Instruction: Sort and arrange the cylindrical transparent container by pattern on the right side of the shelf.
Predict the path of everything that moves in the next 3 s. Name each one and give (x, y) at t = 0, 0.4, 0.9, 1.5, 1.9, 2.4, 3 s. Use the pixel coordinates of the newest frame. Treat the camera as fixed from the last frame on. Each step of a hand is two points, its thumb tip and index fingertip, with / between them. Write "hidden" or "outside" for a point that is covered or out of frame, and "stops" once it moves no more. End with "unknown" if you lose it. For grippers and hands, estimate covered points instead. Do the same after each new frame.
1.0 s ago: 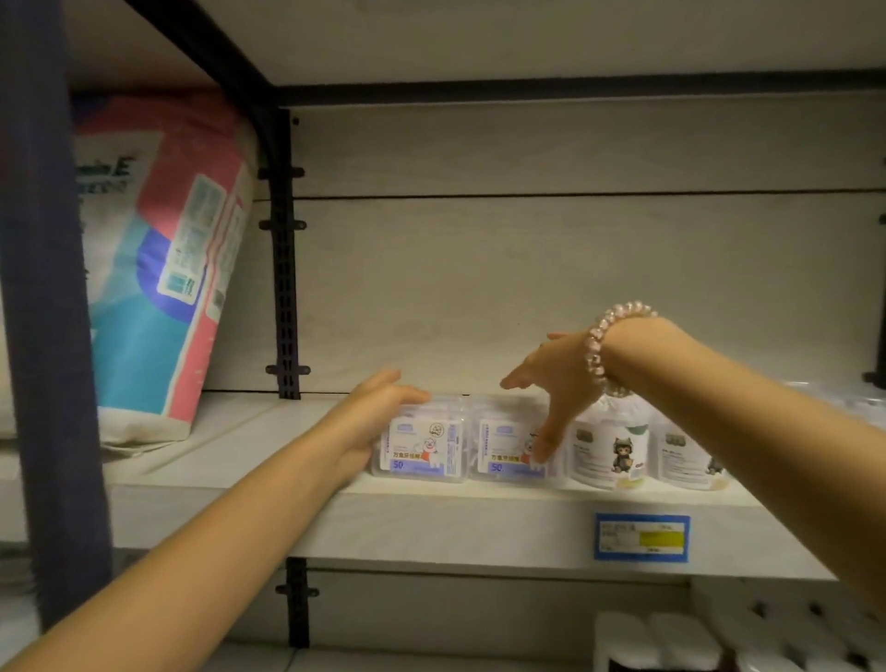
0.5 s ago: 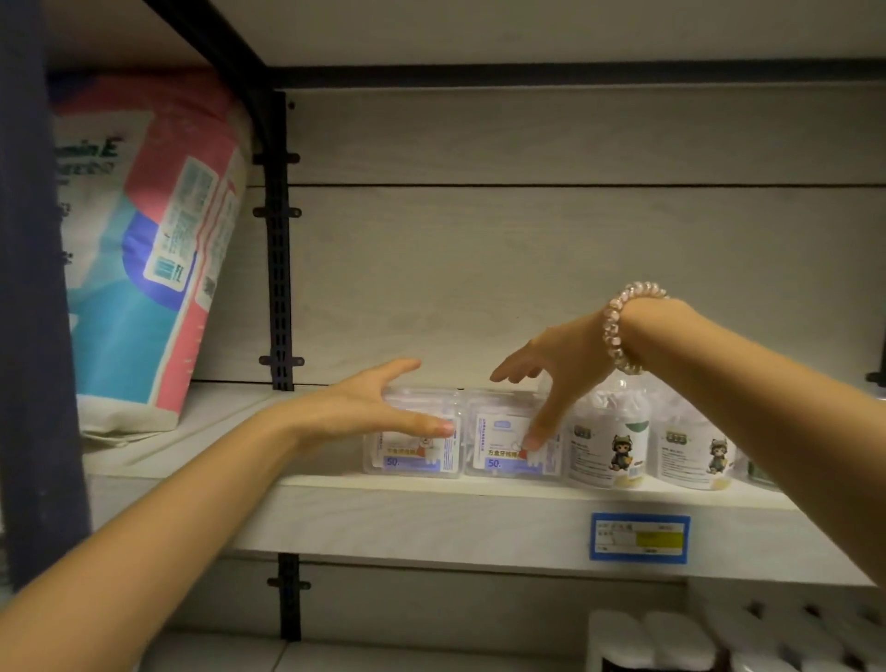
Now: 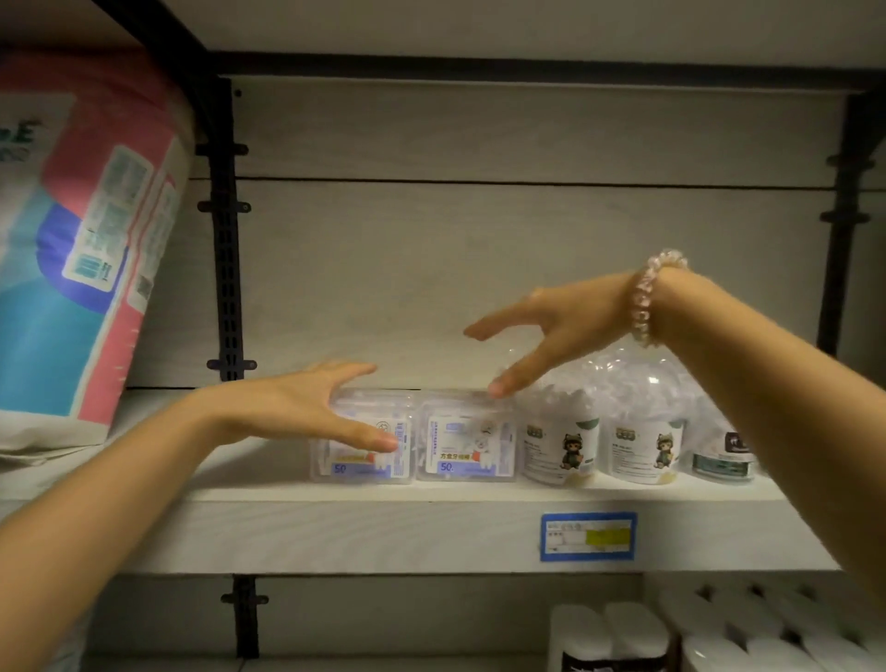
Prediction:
clear cylindrical floss jar with black and green label: (723, 443) (723, 443) (723, 443) (723, 443) (723, 443) (711, 430) (702, 431)
left hand: (402, 452)/(391, 364) (605, 394)/(591, 326) (599, 394)/(584, 346) (561, 348)/(542, 336) (565, 351)/(548, 340) (799, 391)/(759, 357) (787, 389)/(742, 359)
right hand: (499, 391)/(479, 338) (669, 395)/(628, 342) (658, 399)/(620, 350) (608, 351)/(582, 336) (615, 349)/(590, 329) (840, 397)/(783, 355) (849, 379)/(779, 356)

